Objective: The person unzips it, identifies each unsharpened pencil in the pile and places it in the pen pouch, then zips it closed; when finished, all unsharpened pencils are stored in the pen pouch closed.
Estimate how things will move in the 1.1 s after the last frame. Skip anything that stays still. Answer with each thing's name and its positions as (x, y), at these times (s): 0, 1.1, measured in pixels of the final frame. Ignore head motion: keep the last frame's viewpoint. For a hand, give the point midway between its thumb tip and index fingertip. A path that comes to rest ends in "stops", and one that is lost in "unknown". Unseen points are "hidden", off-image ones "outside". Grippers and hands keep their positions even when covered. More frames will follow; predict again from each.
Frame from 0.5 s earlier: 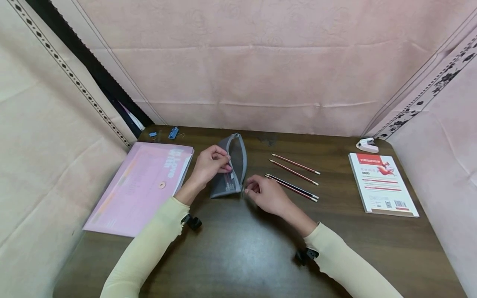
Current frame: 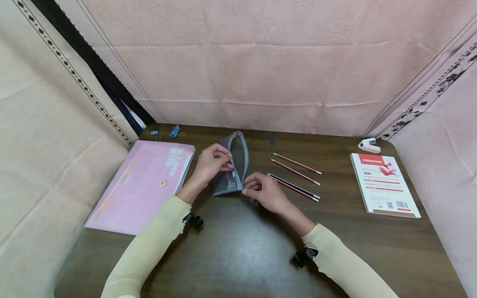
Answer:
left hand: (228, 154) (235, 182)

